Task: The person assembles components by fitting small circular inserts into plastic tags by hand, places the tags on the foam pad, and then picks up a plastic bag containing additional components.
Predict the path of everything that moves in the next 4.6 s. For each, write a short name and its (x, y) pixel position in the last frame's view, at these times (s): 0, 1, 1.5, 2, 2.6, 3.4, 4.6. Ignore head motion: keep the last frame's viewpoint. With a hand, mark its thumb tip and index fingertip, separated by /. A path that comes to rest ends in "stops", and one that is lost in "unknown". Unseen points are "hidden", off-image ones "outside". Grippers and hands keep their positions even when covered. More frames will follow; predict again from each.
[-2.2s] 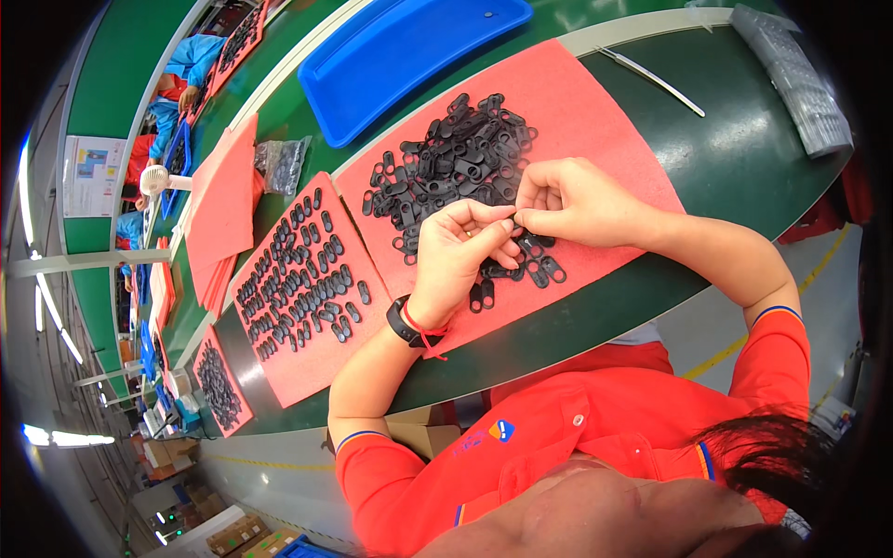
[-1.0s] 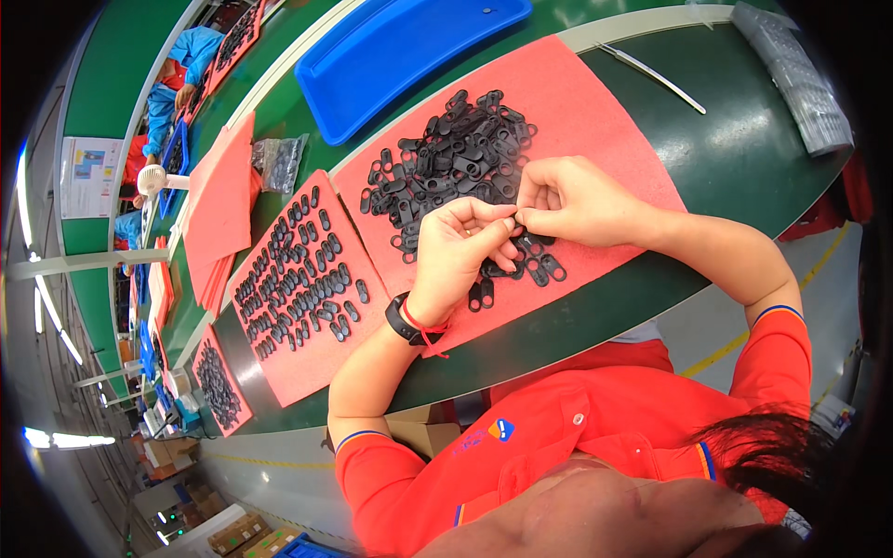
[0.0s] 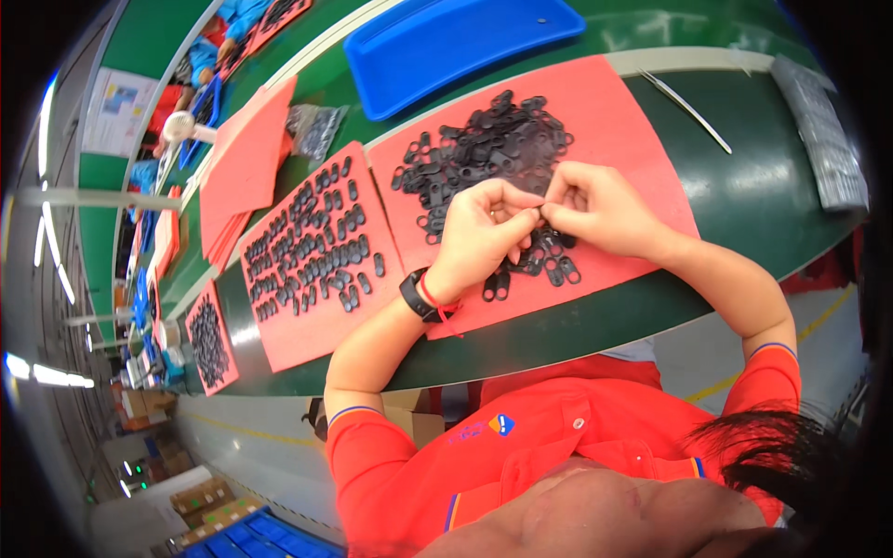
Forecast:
black plastic tag: (539, 213) (335, 305) hidden hidden (333, 307) stops
black plastic tag: hidden (462, 266) (462, 266) (460, 264) (512, 194) (539, 182) (545, 193)
left hand: (535, 209)/(535, 204) (332, 298)/(329, 295) (416, 268)/(409, 259) (454, 271)/(443, 259) (516, 209)/(516, 185) (529, 183)/(530, 171) (539, 195)/(538, 187)
right hand: (549, 211)/(557, 210) (554, 187)/(560, 194) (566, 193)/(575, 192) (619, 233)/(625, 213) (624, 232)/(627, 217) (565, 177)/(564, 174) (563, 191)/(567, 183)

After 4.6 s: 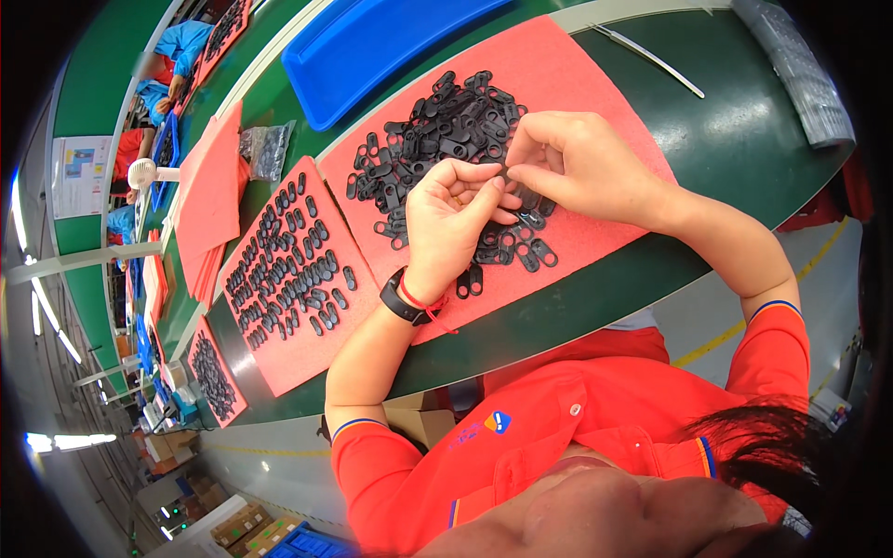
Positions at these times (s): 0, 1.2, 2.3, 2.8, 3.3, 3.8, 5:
black plastic tag: (504, 174) (509, 182) (512, 187) (510, 187) (504, 163) (299, 319) (309, 338)
left hand: (499, 177)/(497, 168) (501, 186)/(504, 175) (508, 189)/(512, 182) (507, 191)/(508, 184) (494, 168)/(495, 164) (302, 311)/(300, 305) (500, 242)/(476, 226)
right hand: (524, 168)/(527, 159) (525, 182)/(523, 180) (524, 190)/(529, 190) (524, 189)/(531, 187) (521, 168)/(522, 164) (516, 176)/(510, 165) (524, 214)/(518, 202)

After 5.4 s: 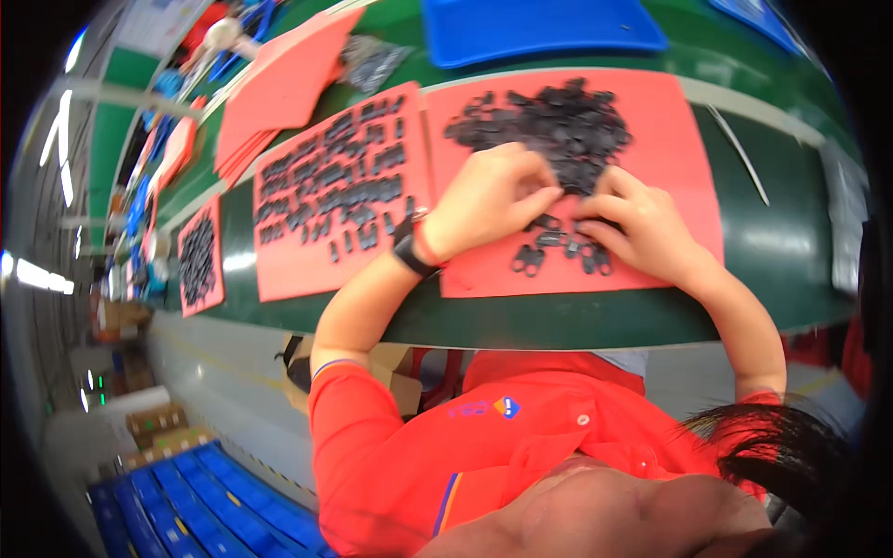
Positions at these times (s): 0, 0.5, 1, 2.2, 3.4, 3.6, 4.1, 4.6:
left hand: (554, 191)/(548, 183) (548, 148)/(535, 150) (585, 195)/(585, 175) (563, 181)/(566, 171) (573, 196)/(577, 187) stops
right hand: (592, 230)/(589, 213) (603, 219)/(602, 214) (625, 186)/(611, 173) (601, 196)/(604, 188) (598, 199)/(605, 196) stops

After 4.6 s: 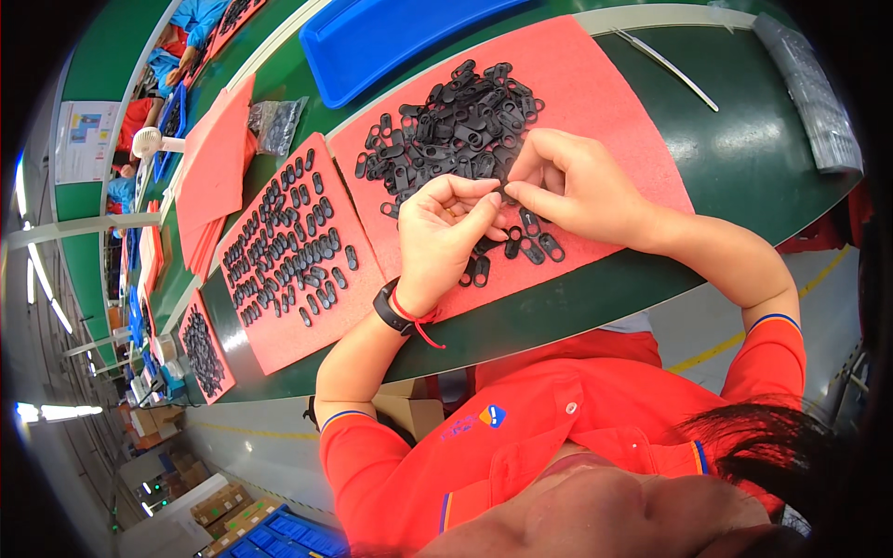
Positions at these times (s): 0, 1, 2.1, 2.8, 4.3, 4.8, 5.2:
black plastic tag: (502, 190) (507, 196) (513, 207) (512, 202) (402, 205) (295, 320) (273, 345)
left hand: (494, 197)/(495, 184) (499, 200)/(502, 189) (509, 211)/(511, 201) (509, 207)/(512, 193) (388, 223)/(394, 205) (288, 311)/(284, 307) (282, 538)/(338, 470)
right hand: (519, 187)/(529, 179) (520, 198)/(522, 190) (524, 209)/(534, 203) (523, 204)/(535, 198) (526, 185)/(524, 176) (517, 179)/(516, 170) (534, 136)/(534, 129)

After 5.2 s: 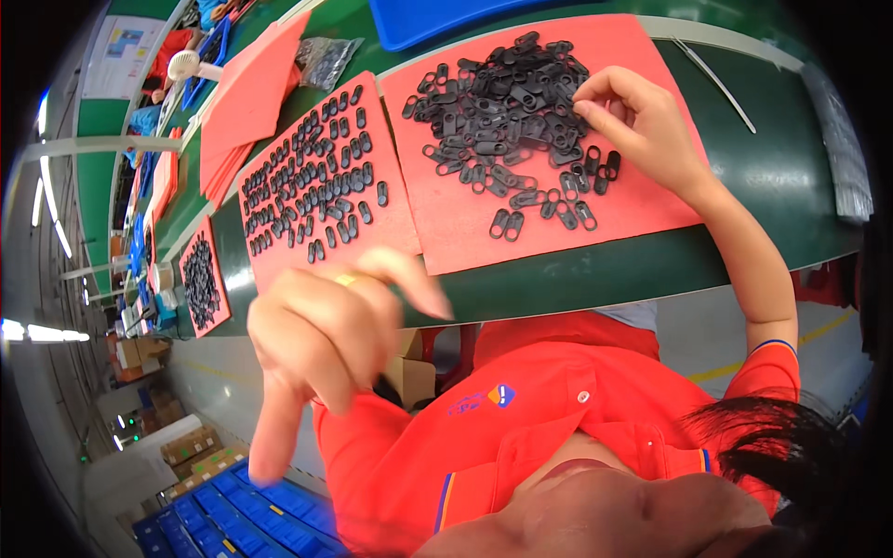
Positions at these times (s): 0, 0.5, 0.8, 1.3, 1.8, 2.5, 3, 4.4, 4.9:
left hand: (267, 433)/(354, 363) (353, 453)/(418, 418) (375, 455)/(421, 434) (347, 368)/(417, 419) (297, 368)/(408, 429) (554, 405)/(588, 416) (491, 448)/(483, 442) (503, 343)/(457, 284) (493, 295)/(435, 223)
right hand: (601, 110)/(602, 104) (604, 165)/(599, 155) (605, 172)/(594, 160) (604, 171)/(600, 156) (601, 166)/(602, 154) (605, 157)/(608, 150) (605, 147)/(609, 140) (604, 156)/(607, 149) (543, 156)/(546, 146)

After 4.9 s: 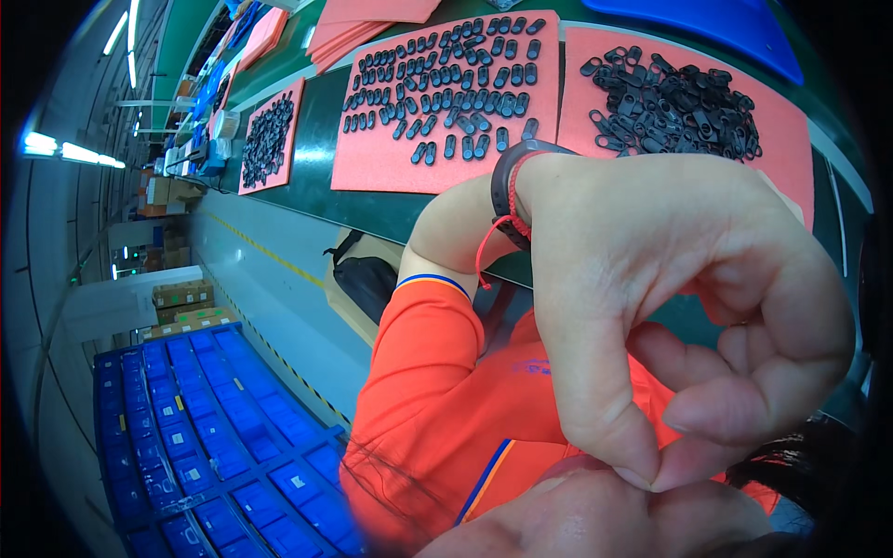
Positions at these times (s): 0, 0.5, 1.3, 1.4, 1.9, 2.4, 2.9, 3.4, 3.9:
left hand: (695, 340)/(689, 238) (755, 78)/(703, 29) (692, 8)/outside (713, 35)/(693, 9) (734, 485)/(751, 452) outside/(729, 549) unknown
right hand: (688, 182)/(698, 176) (733, 202)/(742, 200) (731, 197)/(742, 198) (732, 198)/(742, 198) (730, 197)/(740, 192) (733, 198)/(742, 195) (735, 196)/(744, 196) (736, 188)/(745, 188) (723, 188)/(730, 184)

